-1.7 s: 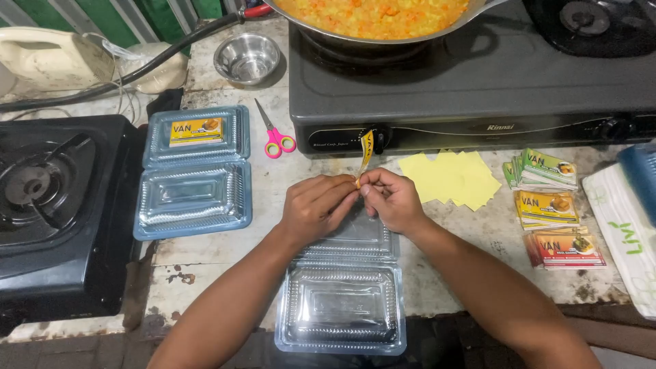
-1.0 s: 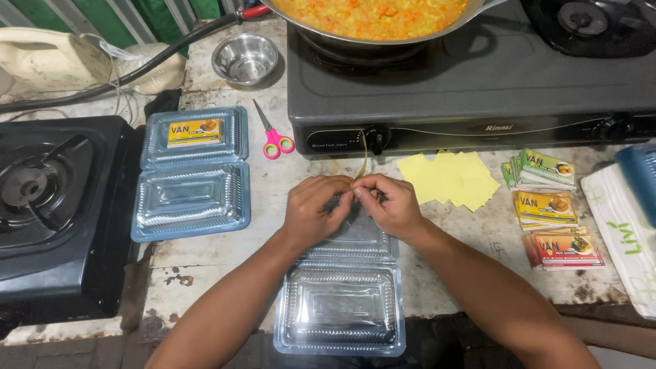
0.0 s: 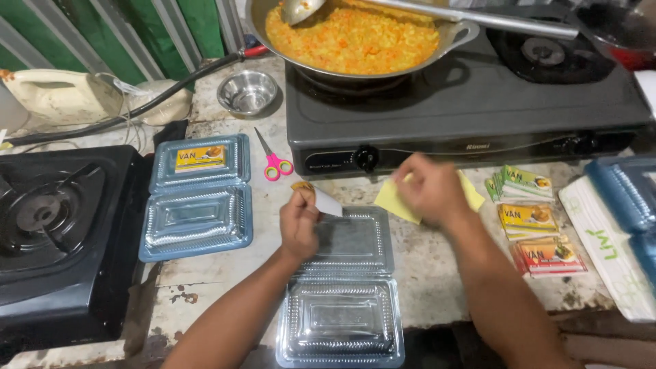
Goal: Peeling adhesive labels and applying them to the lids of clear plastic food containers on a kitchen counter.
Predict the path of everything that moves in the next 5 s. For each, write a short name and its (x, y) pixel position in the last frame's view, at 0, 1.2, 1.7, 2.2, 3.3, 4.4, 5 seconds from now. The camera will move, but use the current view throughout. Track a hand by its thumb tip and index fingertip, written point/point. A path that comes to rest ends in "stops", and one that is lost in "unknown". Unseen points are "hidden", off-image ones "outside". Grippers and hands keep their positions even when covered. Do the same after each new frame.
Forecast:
yellow VAN sticker label: (321, 200) (353, 210) (351, 221) (350, 225) (340, 207) (344, 230) (342, 232)
right hand: (397, 190)/(401, 179) (366, 202)/(363, 197) (359, 211)/(356, 206) (358, 213)/(356, 210) (356, 209)/(352, 199) (362, 238)/(367, 217) (359, 237)/(365, 216)

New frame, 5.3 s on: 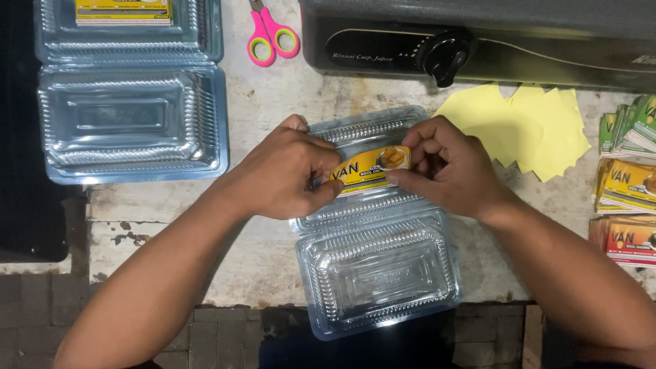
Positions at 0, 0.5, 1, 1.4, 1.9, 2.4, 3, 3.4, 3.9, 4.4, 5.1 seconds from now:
yellow VAN sticker label: (369, 169) (367, 169) (368, 167) (364, 165) (361, 167) (360, 168) (372, 165) (373, 163) (375, 163) (389, 164) (396, 192)
clear plastic clamshell container: (370, 222) (370, 222) (370, 222) (370, 222) (370, 222) (370, 222) (370, 222) (370, 222) (380, 225) (386, 220) (408, 254)
left hand: (336, 187)/(322, 190) (336, 188)/(319, 191) (334, 192)/(316, 194) (342, 194)/(342, 140) (350, 194)/(343, 165) (356, 194)/(343, 159) (342, 186)/(329, 161) (339, 186)/(329, 158) (342, 179)/(329, 158) (358, 190)/(352, 116) (408, 323)/(448, 285)
right hand: (394, 177)/(408, 147) (393, 177)/(407, 147) (390, 179)/(407, 146) (393, 176)/(400, 139) (394, 178)/(364, 152) (390, 190)/(365, 160) (414, 196)/(382, 169) (417, 185)/(394, 142) (426, 164)/(423, 129) (532, 238)/(533, 234) (451, 339)/(471, 269)

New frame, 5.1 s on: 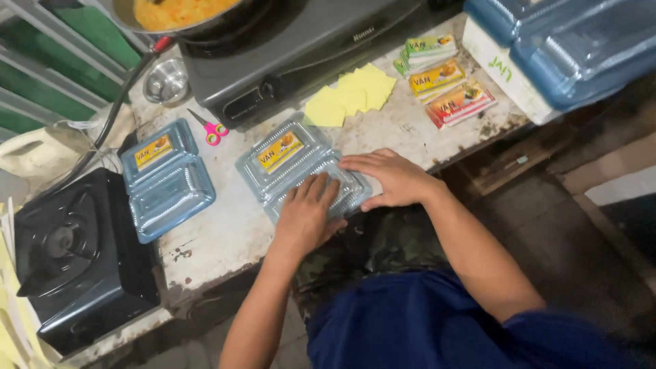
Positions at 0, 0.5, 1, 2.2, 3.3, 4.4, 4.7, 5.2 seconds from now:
yellow VAN sticker label: (279, 153) (279, 153) (279, 153) (279, 153) (280, 154) (7, 158) (150, 149) (149, 153)
clear plastic clamshell container: (300, 176) (304, 174) (304, 174) (305, 176) (306, 183) (4, 186) (162, 175) (163, 178)
left hand: (341, 224)/(336, 182) (339, 236)/(336, 185) (333, 229)/(335, 186) (330, 220)/(332, 185) (303, 201)/(304, 199) outside (167, 203)/(167, 203) (181, 223)/(178, 223)
right hand: (360, 213)/(340, 166) (363, 214)/(342, 171) (362, 214)/(343, 171) (356, 212)/(342, 165) (366, 208)/(344, 154) (360, 205)/(341, 185) stops

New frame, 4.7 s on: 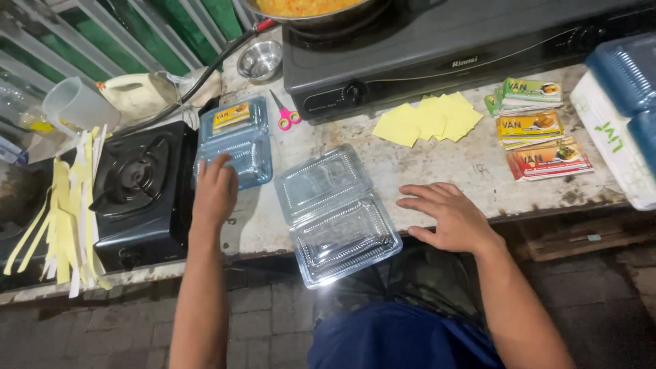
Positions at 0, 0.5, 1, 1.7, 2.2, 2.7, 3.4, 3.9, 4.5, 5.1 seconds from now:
yellow VAN sticker label: hidden hidden (526, 124) (526, 124) (522, 122) (540, 121) (537, 135) (477, 163) (453, 175) (397, 108)
left hand: (233, 170)/(232, 170) (237, 191)/(235, 191) (233, 190)/(232, 188) (282, 223)/(277, 207) unknown
right hand: (408, 229)/(399, 205) (408, 230)/(401, 205) (453, 186)/(450, 177) (500, 144)/(522, 124) (508, 136)/(520, 127) (551, 119)/(550, 115) (581, 130)/(579, 126) (512, 154)/(508, 152) (480, 164)/(476, 162) (426, 125)/(422, 120)

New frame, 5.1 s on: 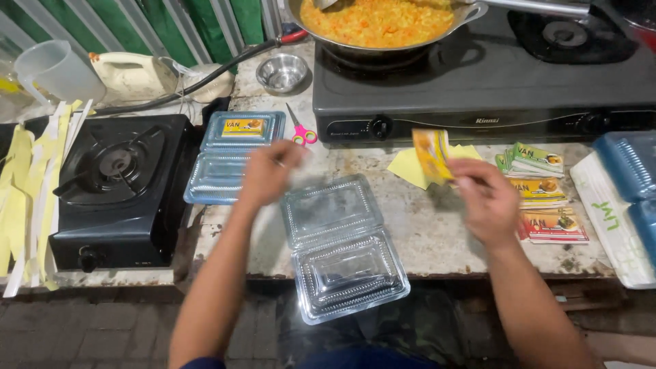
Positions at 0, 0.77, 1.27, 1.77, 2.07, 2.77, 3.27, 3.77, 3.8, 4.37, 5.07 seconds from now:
yellow VAN sticker label: (433, 155) (353, 151) (352, 135) (354, 140) (350, 146) (361, 143) (363, 140) (364, 139) (364, 140) (362, 136) (365, 143)
left hand: (297, 148)/(299, 144) (341, 141)/(336, 123) (361, 159)/(363, 154) (361, 161)/(362, 162) (364, 167)/(362, 170) (363, 163)/(364, 165) (362, 161)/(362, 160) (361, 162)/(361, 160) (361, 162)/(361, 160) (358, 163)/(358, 161) (354, 171)/(352, 172)
right hand: (458, 176)/(454, 171) (376, 158)/(379, 151) (369, 165)/(367, 160) (368, 173)/(367, 169) (368, 179)/(367, 174) (369, 175)/(367, 172) (368, 173)/(365, 169) (368, 171)/(363, 167) (367, 170)/(363, 166) (361, 164)/(360, 164) (360, 166)/(359, 168)

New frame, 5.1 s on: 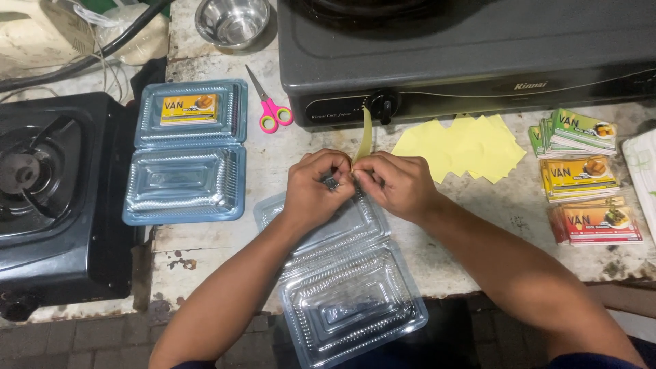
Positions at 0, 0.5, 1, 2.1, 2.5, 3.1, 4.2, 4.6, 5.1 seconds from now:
yellow VAN sticker label: (364, 135) (352, 158) (355, 177) (321, 220) (321, 219) (320, 218) (318, 219) (317, 221) (321, 217)
pale yellow backing paper: hidden (408, 144) (425, 147) stops
left hand: (349, 173)/(347, 177) (318, 162)/(317, 162) (339, 173)/(341, 174) (297, 238)/(284, 219) (295, 238)/(280, 217) (294, 240)/(278, 217) (299, 235)/(274, 210) (315, 233)/(300, 208) (294, 220)/(297, 203)
right hand: (357, 168)/(356, 170) (442, 127)/(448, 136) (383, 208)/(391, 161) (350, 226)/(360, 221) (348, 224)/(361, 219) (349, 224)/(359, 218) (354, 226)/(354, 197) (326, 224)/(315, 204) (339, 202)/(331, 190)

